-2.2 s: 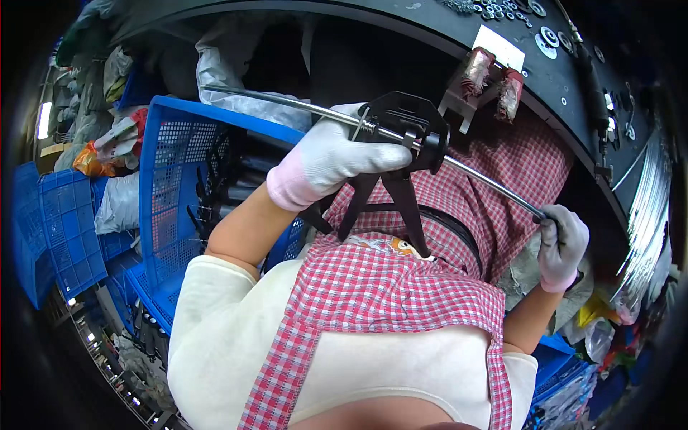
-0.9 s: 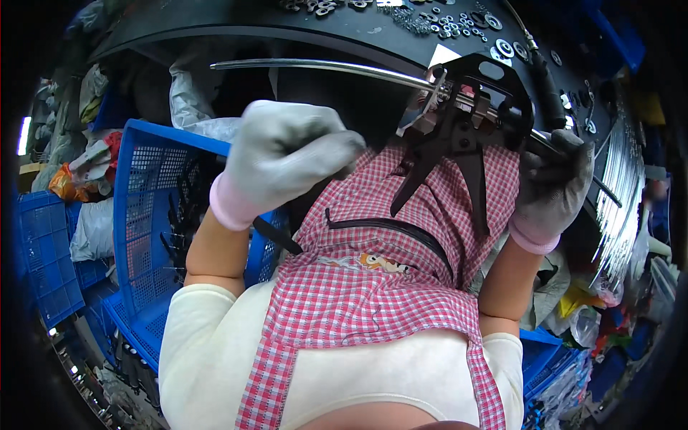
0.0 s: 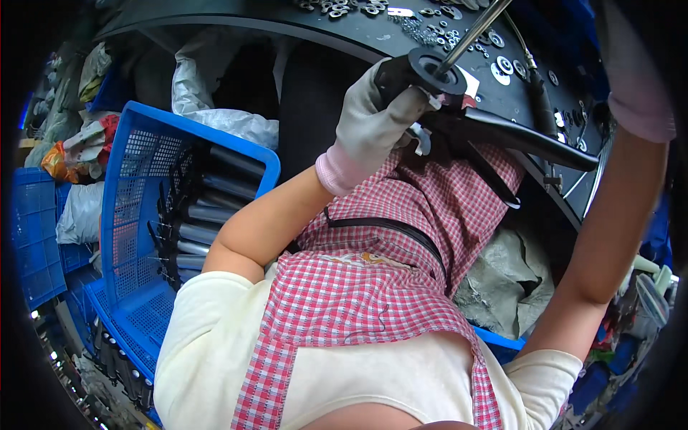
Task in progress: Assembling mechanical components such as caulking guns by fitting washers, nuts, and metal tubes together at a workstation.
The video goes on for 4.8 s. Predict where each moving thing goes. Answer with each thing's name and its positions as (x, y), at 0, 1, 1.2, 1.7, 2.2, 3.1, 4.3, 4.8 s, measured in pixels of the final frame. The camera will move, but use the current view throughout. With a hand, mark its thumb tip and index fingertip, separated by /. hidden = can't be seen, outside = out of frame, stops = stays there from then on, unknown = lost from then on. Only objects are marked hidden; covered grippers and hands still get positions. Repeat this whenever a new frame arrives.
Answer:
black caulking gun handle frame: (435, 95) (475, 87) (512, 116) (481, 130) (457, 139) (453, 140) (455, 131) (451, 129)
long steel push rod: (468, 41) (518, 33) (571, 97) (546, 100) (530, 120) (517, 109) (514, 91) (510, 100)
left hand: (423, 88)/(430, 79) (465, 72)/(473, 51) (510, 108)/(508, 74) (408, 119)/(406, 109) (421, 140)/(428, 132) (419, 141)/(413, 137) (425, 131)/(430, 123) (419, 130)/(429, 121)

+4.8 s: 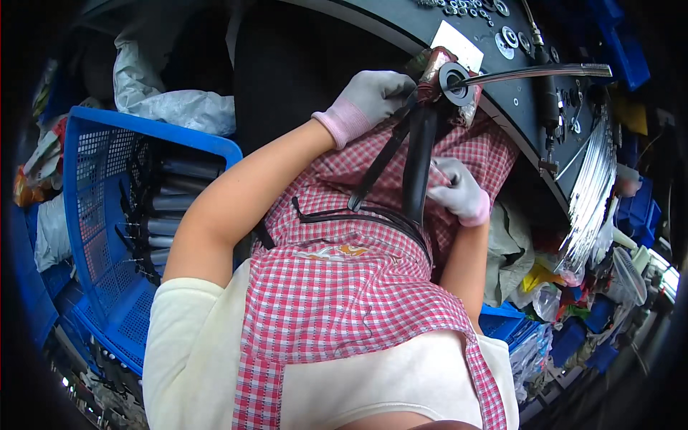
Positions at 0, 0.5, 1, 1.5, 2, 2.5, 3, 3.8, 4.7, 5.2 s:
black caulking gun handle frame: (439, 99) (436, 106) (440, 108) (439, 97) (436, 101) (433, 98) (434, 97) (417, 97) (459, 111) (459, 111)
long steel push rod: (511, 74) (510, 84) (508, 93) (494, 71) (490, 72) (470, 71) (454, 77) (426, 83) (470, 85) (470, 85)
left hand: (402, 99)/(413, 89) (406, 104)/(407, 95) (407, 105)/(405, 97) (395, 108)/(399, 98) (404, 106)/(407, 92) (404, 110)/(414, 97) (408, 107)/(410, 102) (392, 106)/(393, 98) outside outside
right hand: (423, 189)/(412, 183) (403, 139)/(407, 113) (417, 146)/(411, 130) (397, 114)/(400, 113) (399, 113)/(398, 111) (395, 114)/(399, 108) (396, 111)/(395, 110) (487, 175)/(493, 158) (485, 261)/(490, 254) (593, 182)/(596, 181)

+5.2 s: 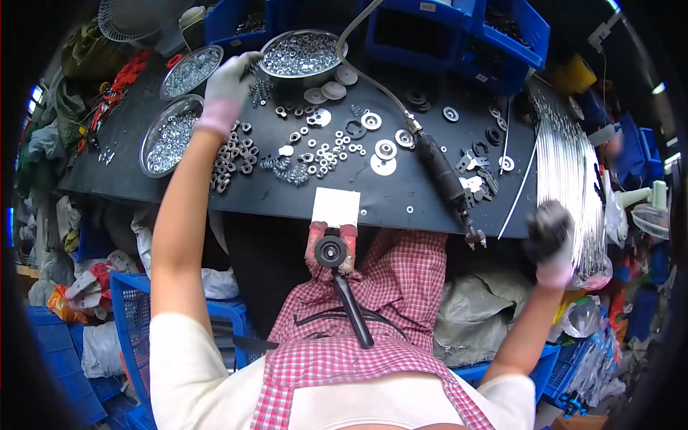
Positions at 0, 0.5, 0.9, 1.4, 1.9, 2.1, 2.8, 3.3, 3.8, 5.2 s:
black caulking gun handle frame: (333, 262) (333, 262) (333, 262) (333, 262) (334, 260) (337, 276) (340, 284) (334, 255) (334, 274) (350, 293)
black ribbed barrel cap: (548, 226) (423, 95) (438, 97) (371, 240) (361, 233) (340, 240) (335, 239) (422, 171) (404, 189) (328, 255)
left hand: (254, 83)/(259, 64) (337, 255)/(335, 240) (336, 260)/(336, 246) (348, 275)/(322, 217) (339, 259)/(327, 223) (335, 264)/(322, 221) (354, 268)/(323, 207) (339, 263)/(324, 219) (324, 259)/(341, 245) (355, 269)/(321, 236)
right hand: (533, 211)/(537, 207) (422, 100)/(425, 86) (433, 90)/(428, 83) (346, 230)/(348, 227) (349, 217)/(345, 209) (329, 222)/(335, 214) (339, 253)/(337, 210) (428, 206)/(416, 177) (417, 213)/(410, 200) (479, 22)/(487, 23)

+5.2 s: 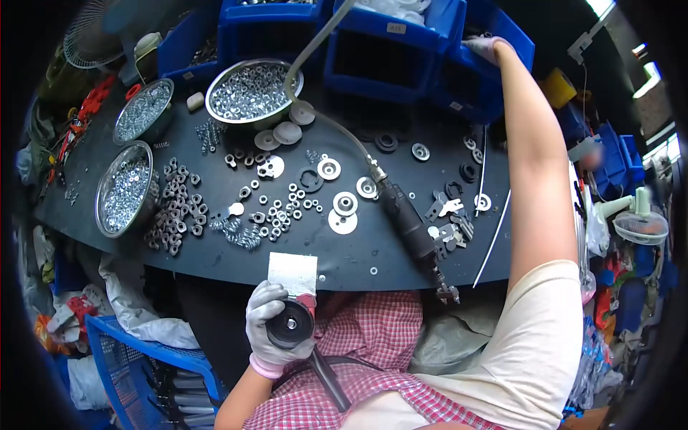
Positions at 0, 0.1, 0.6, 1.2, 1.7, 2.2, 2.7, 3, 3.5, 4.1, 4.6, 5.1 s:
black four-hole threaded insert: hidden hidden hidden hidden (446, 125) (440, 173) (432, 217) stops
black plastic inserts: hidden hidden hidden hidden hidden hidden hidden hidden (463, 97) (428, 159) stops
right hand: (454, 42)/(461, 42) (449, 43)/(453, 40) (460, 45)/(448, 35) (464, 29)/(465, 22) (451, 113)/(456, 108) (476, 51)/(481, 46) (447, 40)/(439, 41) (445, 35)/(444, 33) (457, 98)/(461, 80) (487, 49)/(492, 53) (468, 51)/(470, 48) (470, 81)/(474, 75)

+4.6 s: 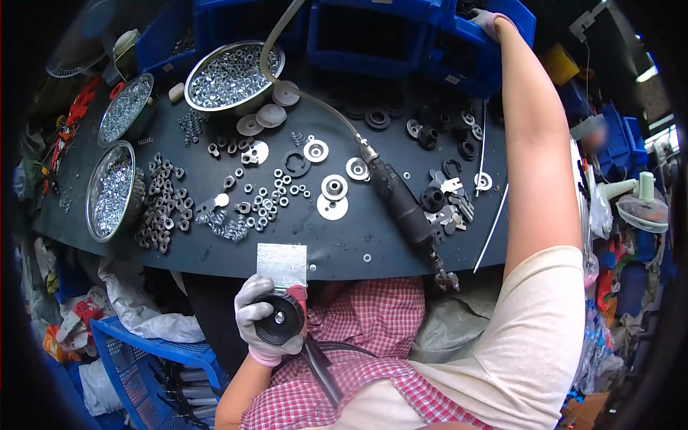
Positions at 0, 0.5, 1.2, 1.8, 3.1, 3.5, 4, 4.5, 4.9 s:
black ribbed barrel cap: (278, 319) (280, 321) (281, 307) (288, 299) (320, 280) (290, 302) (298, 297) (324, 281) (325, 285)
black four-hole threaded insert: (432, 200) (432, 200) (432, 200) (443, 188) (295, 301) (285, 310) (292, 306) (308, 294) (308, 295)
black pneumatic driver with hose: (401, 204) (401, 204) (401, 204) (401, 204) (401, 204) (401, 204) (407, 196) (415, 324) (326, 350)
left hand: (312, 341)/(270, 306) (311, 336)/(270, 305) (304, 316)/(270, 287) (309, 318)/(272, 269) (328, 324)/(272, 268) (323, 337)/(260, 268) (323, 331)/(268, 271) (327, 322)/(276, 267) (327, 329)/(281, 276)
right hand: (472, 24)/(474, 21) (476, 55)/(479, 48) (395, 305)/(391, 294) (438, 193)/(451, 176) (325, 319)/(294, 317) (422, 260)/(408, 240) (406, 204)/(431, 180) (503, 311)/(476, 228) (425, 367)/(409, 329)

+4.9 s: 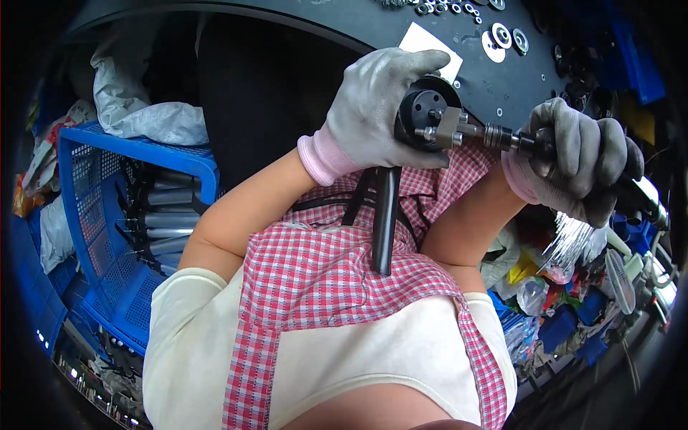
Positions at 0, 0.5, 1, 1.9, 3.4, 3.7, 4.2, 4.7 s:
black caulking gun handle frame: (387, 178) (387, 178) (387, 178) (387, 178) (387, 178) (387, 178) (396, 150) (399, 146)
long steel push rod: (425, 113) (425, 113) (425, 113) (425, 113) (425, 113) (425, 113) (415, 88) (423, 89)
black ribbed barrel cap: (427, 113) (430, 116) (429, 109) (433, 92) (409, 92) (405, 83) (416, 90) (411, 89)
black four-hole threaded insert: (427, 110) (427, 113) (426, 108) (432, 92) (409, 92) (405, 84) (416, 90) (411, 89)
black pneumatic driver with hose: (597, 167) (604, 169) (605, 163) (609, 115) (589, 92) (531, 80) (536, 107) (536, 107)
left hand: (438, 157)/(440, 66) (442, 162)/(448, 69) (432, 151)/(442, 56) (442, 145)/(437, 48) (424, 129)/(397, 53) (330, 90)/(332, 70) (344, 106)/(347, 99) (354, 99)/(359, 98)
right hand: (607, 228)/(616, 187) (613, 233)/(633, 204) (592, 223)/(663, 135) (576, 116)/outside (572, 80)/(574, 83) (515, 75)/(542, 70) (370, 153)/(363, 133) (369, 131)/(363, 136)

